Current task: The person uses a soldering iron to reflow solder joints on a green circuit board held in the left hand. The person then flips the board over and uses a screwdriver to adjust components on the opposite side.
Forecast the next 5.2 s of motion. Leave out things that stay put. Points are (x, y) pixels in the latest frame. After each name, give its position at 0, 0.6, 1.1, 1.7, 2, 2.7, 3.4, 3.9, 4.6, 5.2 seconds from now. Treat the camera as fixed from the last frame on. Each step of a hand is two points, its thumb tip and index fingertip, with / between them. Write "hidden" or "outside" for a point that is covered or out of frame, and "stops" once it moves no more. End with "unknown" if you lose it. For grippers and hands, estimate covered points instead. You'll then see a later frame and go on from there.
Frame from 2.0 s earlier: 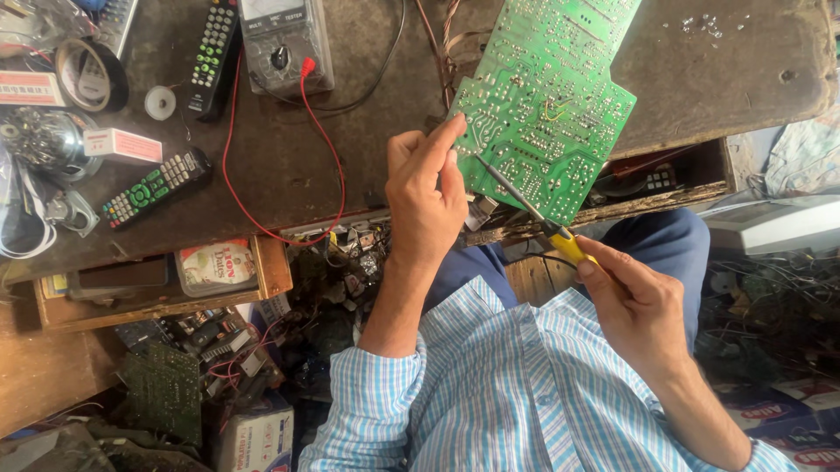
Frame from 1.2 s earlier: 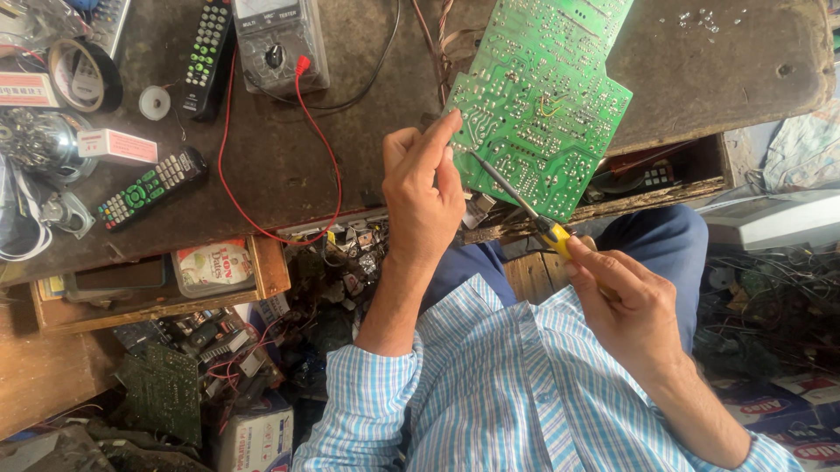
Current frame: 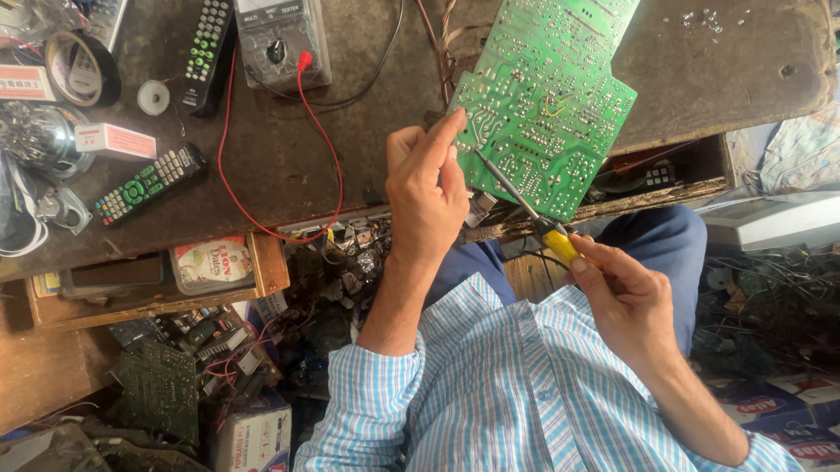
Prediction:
green circuit board: (546, 87) (543, 87) (544, 87) (543, 93) (537, 92) (536, 92) (553, 96) (546, 93) (539, 87) (582, 76)
yellow-handled soldering iron: (551, 233) (546, 232) (546, 232) (709, 172) (571, 230) (546, 233) (558, 237) (552, 236) (656, 210) outside
left hand: (451, 151)/(460, 112) (449, 148)/(459, 109) (452, 146)/(459, 108) (447, 159)/(456, 121) (445, 152)/(452, 115) (445, 152)/(454, 115) (456, 158)/(470, 118) (451, 156)/(456, 111) (445, 148)/(452, 104) (475, 146)/(483, 100)
right hand: (580, 268)/(576, 242) (574, 266)/(571, 240) (571, 271)/(573, 241) (731, 208)/(739, 190) (603, 264)/(606, 238) (573, 264)/(567, 242) (583, 268)/(581, 243) (580, 269)/(576, 244) (693, 245)/(692, 221) outside

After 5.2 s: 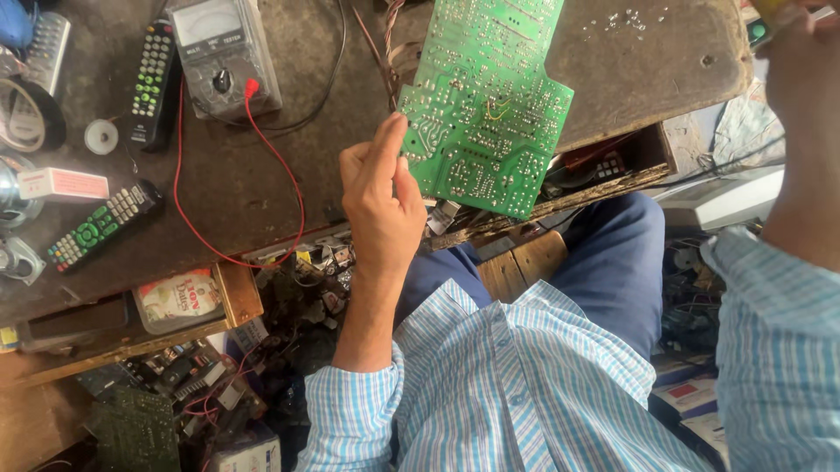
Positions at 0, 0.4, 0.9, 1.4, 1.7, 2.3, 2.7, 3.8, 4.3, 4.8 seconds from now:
green circuit board: (487, 89) (490, 91) (463, 89) (455, 90) (453, 91) (455, 88) (449, 89) (448, 95) (455, 86) (461, 86)
yellow-handled soldering iron: (769, 7) (728, 9) (491, 226) (487, 226) (487, 226) (490, 225) (483, 217) (481, 233) (642, 153) outside
left hand: (403, 162)/(400, 118) (401, 167)/(401, 120) (384, 157)/(381, 113) (379, 157)/(376, 113) (378, 159)/(375, 113) (379, 157)/(374, 113) (373, 157)/(370, 112) (371, 163)/(368, 119) (371, 157)/(367, 113) unknown
right hand: outside outside (524, 250)/(522, 227) (516, 253)/(512, 230) (518, 252)/(509, 233) (522, 254)/(517, 230) (513, 251)/(510, 225) (513, 266)/(511, 239) (676, 189)/(667, 188) outside

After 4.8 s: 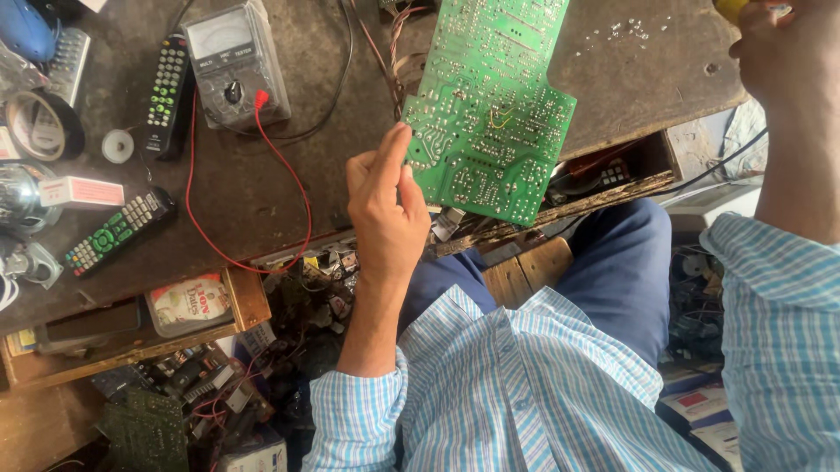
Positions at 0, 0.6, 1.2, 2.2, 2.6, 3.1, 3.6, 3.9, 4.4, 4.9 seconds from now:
yellow-handled soldering iron: (727, 7) (522, 226) (505, 231) (511, 224) (506, 221) stops
right hand: outside (557, 257)/(555, 233) (536, 261)/(534, 236) (542, 252)/(540, 228) (538, 250)/(536, 226) (531, 254)/(529, 231) stops

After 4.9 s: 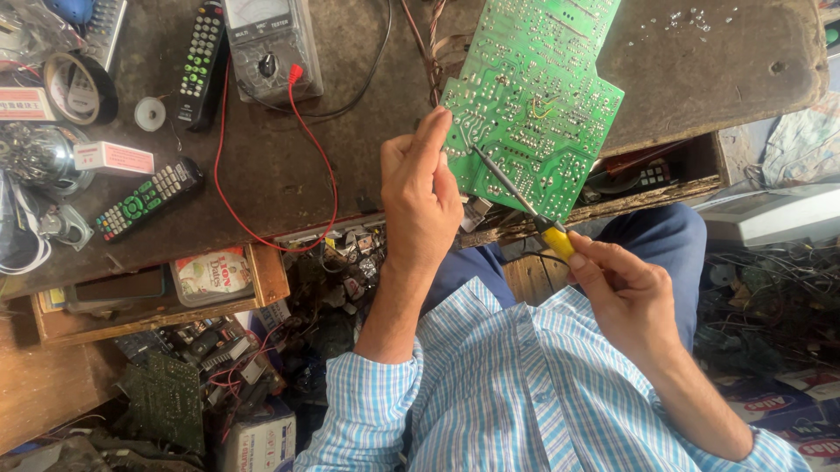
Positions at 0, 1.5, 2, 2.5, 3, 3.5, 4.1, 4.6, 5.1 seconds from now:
green circuit board: (534, 87) (561, 90) (552, 93) (537, 98) (528, 98) (527, 101) (539, 119) (565, 113) (514, 72)
yellow-handled soldering iron: (547, 229) outside (628, 200) (542, 253) (534, 247) (533, 245) (547, 255) (571, 269) (573, 247)
left hand: (441, 156)/(445, 112) (455, 164)/(460, 119) (447, 164)/(451, 121) (432, 170)/(442, 124) (424, 170)/(432, 123) (421, 179)/(418, 139) (431, 171)/(431, 143) (448, 200)/(448, 163) (453, 209)/(438, 175)
right hand: (578, 265)/(574, 241) outside (663, 236)/(676, 210) (570, 290)/(570, 261) (560, 284)/(563, 254) (558, 286)/(559, 253) (574, 295)/(574, 258) (602, 311)/(598, 275) (609, 283)/(602, 248)

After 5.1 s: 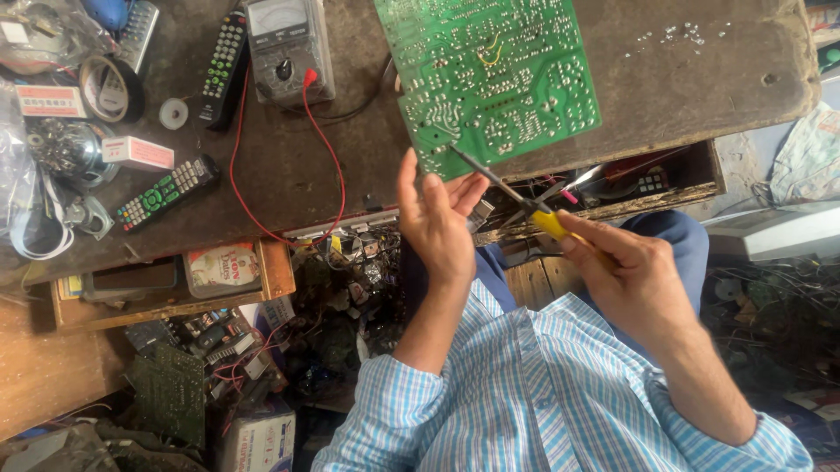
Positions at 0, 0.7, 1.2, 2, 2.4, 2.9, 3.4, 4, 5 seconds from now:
green circuit board: (486, 52) (498, 43) (504, 34) (501, 36) (507, 43) (513, 46) (523, 29) (525, 16) (513, 19)
yellow-handled soldering iron: (538, 214) (553, 211) (556, 210) (555, 215) (572, 224) (721, 129) (599, 207) (585, 195) (578, 200)
left hand: (430, 179)/(419, 149) (453, 165)/(448, 145) (461, 159)/(430, 95) (467, 163)/(436, 103) (482, 172)/(452, 117) (487, 175)/(457, 123) (503, 153)/(473, 103) (508, 141)/(476, 90) (509, 145)/(473, 98)
right hand: (570, 246)/(565, 215) (581, 243)/(577, 214) (582, 245)/(581, 218) (582, 250)/(578, 225) (604, 265)/(603, 238) (740, 169)/(748, 153) (623, 238)/(621, 215) (612, 225)/(609, 203) (608, 226)/(601, 206)

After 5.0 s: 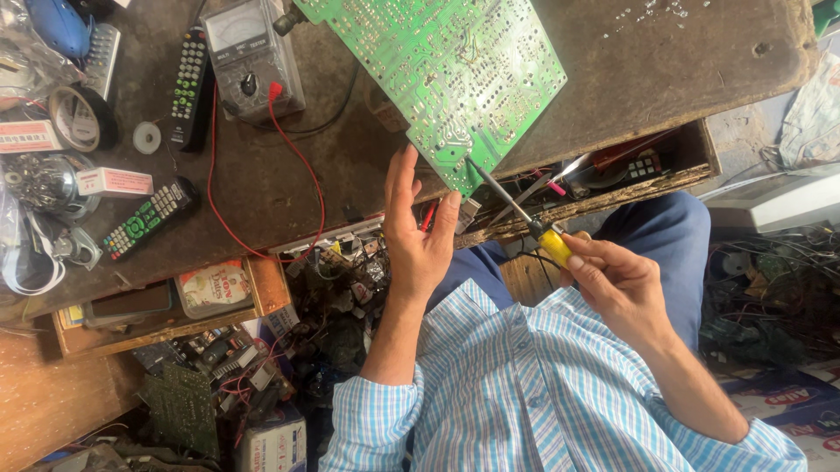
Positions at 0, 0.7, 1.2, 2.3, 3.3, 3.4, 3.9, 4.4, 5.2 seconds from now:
green circuit board: (444, 66) (428, 52) (446, 44) (502, 43) (501, 49) (498, 51) (500, 40) (511, 42) (508, 43)
yellow-handled soldering iron: (543, 235) (704, 143) outside (598, 223) (609, 232) (688, 209) (669, 180) (596, 216) (630, 210)
left hand: (454, 196)/(410, 150) (452, 195)/(409, 148) (470, 202)/(427, 156) (511, 186)/(468, 138) (508, 191)/(465, 142) (506, 191)/(463, 144) (504, 180)/(463, 130) (499, 178)/(462, 129) (495, 176)/(456, 125)
right hand: (576, 262)/(567, 240) (741, 185)/(741, 168) outside (632, 255)/(626, 230) (649, 272)/(642, 245) (722, 238)/(716, 210) (704, 216)/(705, 192) (635, 250)/(626, 224) (674, 247)/(673, 215)

